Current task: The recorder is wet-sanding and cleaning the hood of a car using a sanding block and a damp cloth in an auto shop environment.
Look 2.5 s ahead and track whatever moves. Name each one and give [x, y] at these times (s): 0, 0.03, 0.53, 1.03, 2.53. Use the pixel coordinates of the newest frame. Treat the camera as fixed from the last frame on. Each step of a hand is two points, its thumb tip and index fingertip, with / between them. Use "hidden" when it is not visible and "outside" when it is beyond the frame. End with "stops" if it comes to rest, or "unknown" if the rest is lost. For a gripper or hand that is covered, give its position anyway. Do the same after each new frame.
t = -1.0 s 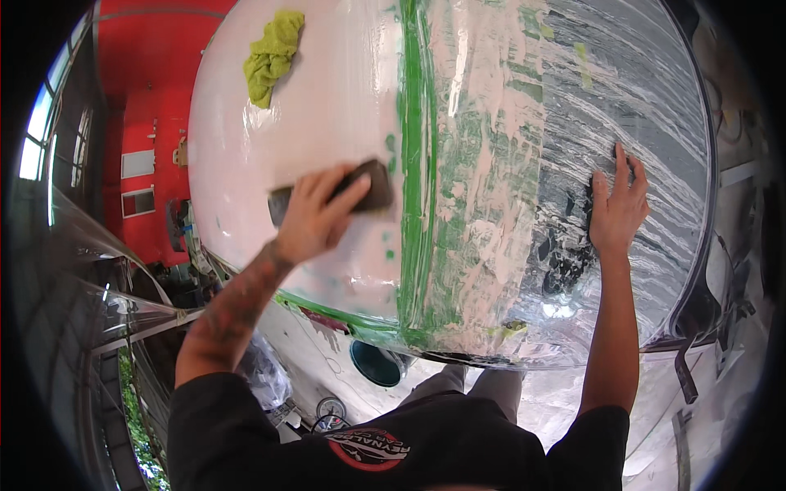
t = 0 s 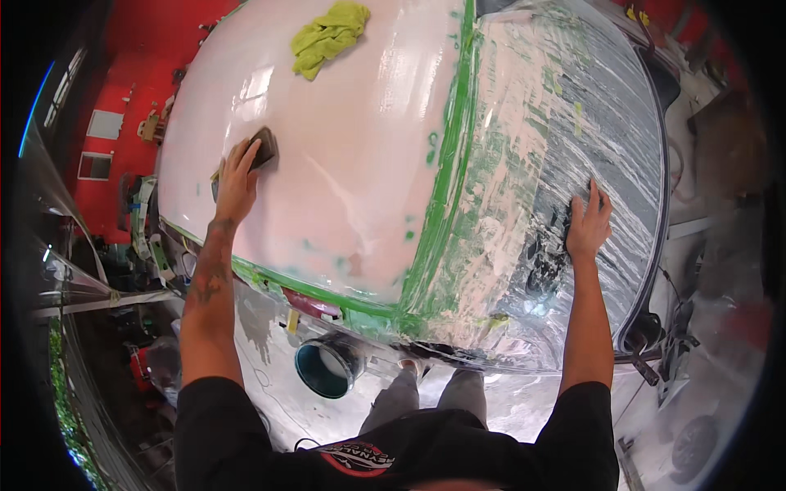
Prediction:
yellow-green cloth: [329, 38] [329, 38] [329, 41] [452, 2] [268, 246]
left hand: [258, 177]/[260, 145] [260, 184]/[258, 153] [292, 253]/[271, 229] [292, 260]/[272, 235] [255, 263]/[245, 236]
right hand: [577, 196]/[595, 181] [580, 196]/[598, 182] [324, 62]/[307, 27] [437, 3]/outside [366, 267]/[386, 240]

